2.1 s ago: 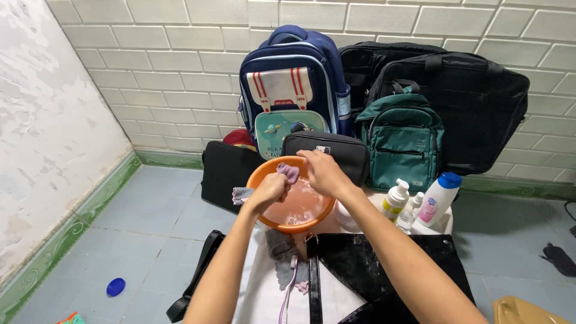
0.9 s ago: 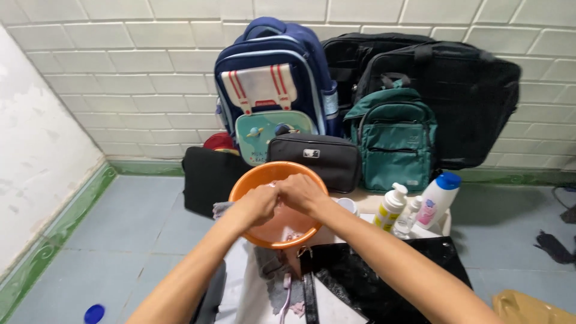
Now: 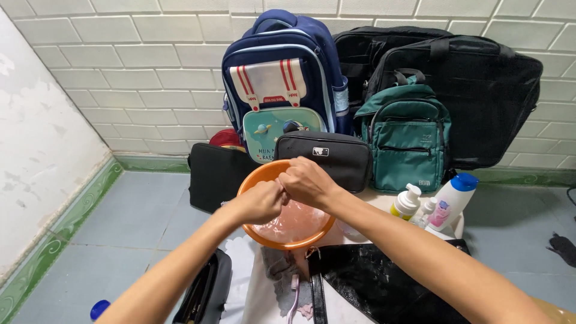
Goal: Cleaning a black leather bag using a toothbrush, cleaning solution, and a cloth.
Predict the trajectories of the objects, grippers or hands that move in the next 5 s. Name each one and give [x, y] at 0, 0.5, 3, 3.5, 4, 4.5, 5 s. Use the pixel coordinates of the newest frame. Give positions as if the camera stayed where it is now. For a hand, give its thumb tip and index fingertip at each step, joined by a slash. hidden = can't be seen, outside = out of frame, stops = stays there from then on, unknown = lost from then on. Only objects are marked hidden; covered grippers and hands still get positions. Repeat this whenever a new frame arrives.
pink and gray cleaning cloth: [282, 186] [284, 188] hidden hidden outside outside outside
left hand: [283, 201]/[278, 208] [273, 190]/[271, 189] unknown
right hand: [286, 181]/[289, 183] [279, 210]/[284, 209] unknown

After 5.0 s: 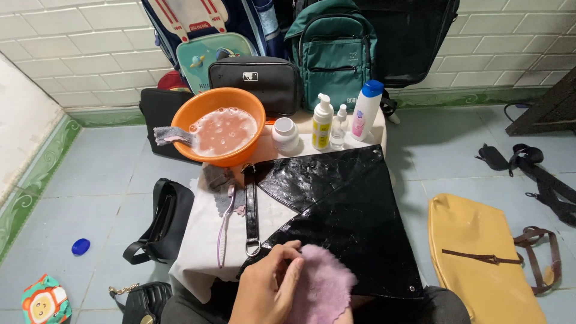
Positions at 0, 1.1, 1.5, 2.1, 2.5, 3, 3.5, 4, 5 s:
pink and gray cleaning cloth: [322, 283] [369, 172] [369, 165] [338, 169] [292, 177] [350, 166] [302, 197] [336, 196] [268, 262]
left hand: [299, 264]/[298, 264] [275, 204]/[273, 190] [276, 194]/[272, 176] [260, 194]/[266, 178] [260, 192]/[260, 181] [257, 196]/[265, 183] [260, 194]/[263, 168] [288, 204]/[271, 175] [284, 203]/[274, 175]
right hand: [356, 311]/[349, 297] [343, 168]/[361, 157] [346, 155]/[372, 148] [313, 172]/[322, 154] [259, 189]/[268, 171] [325, 178]/[330, 164] [287, 218]/[284, 197] [309, 227]/[328, 193] [265, 281]/[253, 266]

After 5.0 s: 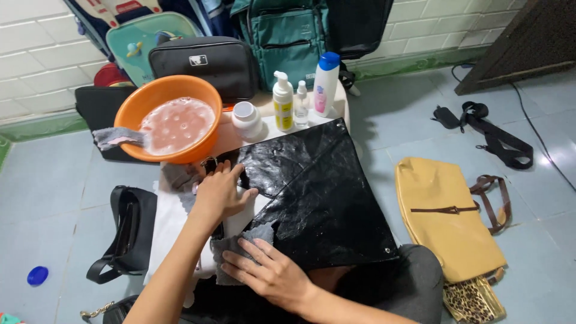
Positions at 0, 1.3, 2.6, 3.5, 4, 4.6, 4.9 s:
pink and gray cleaning cloth: [241, 252] [350, 218] [403, 312] [302, 198] [333, 138] [257, 146] [267, 161]
left hand: [252, 190]/[237, 164] [255, 189]/[239, 161] [252, 188]/[238, 162] [251, 189]/[236, 164] [252, 192]/[236, 164] [234, 192]/[221, 150] [241, 202]/[223, 154]
right hand: [240, 272]/[226, 260] [322, 238]/[328, 204] [419, 314]/[395, 293] [292, 221]/[279, 206] [309, 154]/[312, 140] [233, 173]/[234, 155] [257, 196]/[250, 181]

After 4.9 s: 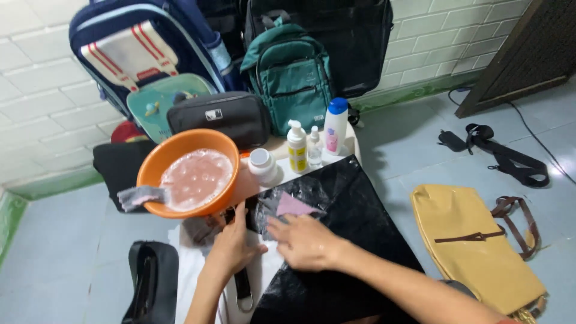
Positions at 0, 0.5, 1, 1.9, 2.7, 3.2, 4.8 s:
pink and gray cleaning cloth: [286, 209] [351, 174] [309, 209] [384, 202] [447, 289] outside outside
left hand: [261, 251]/[240, 203] [259, 251]/[255, 210] [258, 251]/[247, 209] [258, 248]/[247, 210] [256, 252]/[246, 209] [281, 262]/[273, 225] outside
right hand: [280, 247]/[269, 230] [316, 208]/[317, 186] [293, 248]/[283, 230] [357, 235]/[364, 204] [397, 305]/[388, 296] [475, 323]/[457, 305] outside

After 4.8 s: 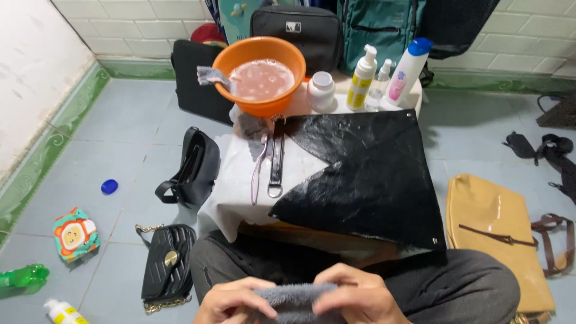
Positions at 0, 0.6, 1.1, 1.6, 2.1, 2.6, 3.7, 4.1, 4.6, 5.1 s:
pink and gray cleaning cloth: [293, 302] [225, 161] [230, 167] [235, 173] stops
white bottle with blue cap: [408, 71] [408, 71] [408, 71] [410, 106] [359, 195] [356, 197] [350, 150] [350, 150] [349, 150] [351, 133]
left hand: [256, 311]/[270, 312] [216, 185]/[207, 173] unknown
right hand: [334, 303]/[318, 303] [375, 205]/[364, 194] [408, 85]/[437, 66] [398, 120]/[402, 111] [404, 156]/[388, 145] [394, 167]/[385, 156] [428, 152]/[413, 153] [433, 153]/[417, 154] stops

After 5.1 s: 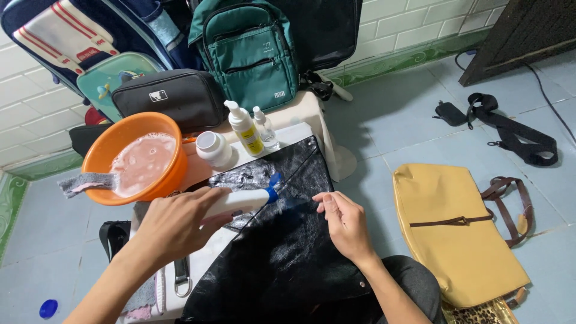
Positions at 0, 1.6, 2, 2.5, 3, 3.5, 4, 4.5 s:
white bottle with blue cap: [234, 202] [296, 259] [303, 102] [283, 104] [282, 109] stops
pink and white toothbrush: [162, 286] [162, 286] [162, 286] [169, 241] [208, 259] [297, 225] [239, 210] [223, 200]
left hand: [228, 217]/[225, 192] [281, 271]/[294, 246] [195, 252]/[180, 242] [173, 255]/[161, 249] [209, 259]/[208, 255] [214, 249]/[210, 237] [180, 206]/[171, 200] [182, 208]/[172, 207]
right hand: [326, 197]/[313, 202] [276, 272]/[301, 211] [291, 96]/[301, 86] [272, 94]/[276, 90] [306, 142]/[307, 119] [314, 246]/[309, 227] [262, 222]/[256, 206] [240, 219]/[243, 201]

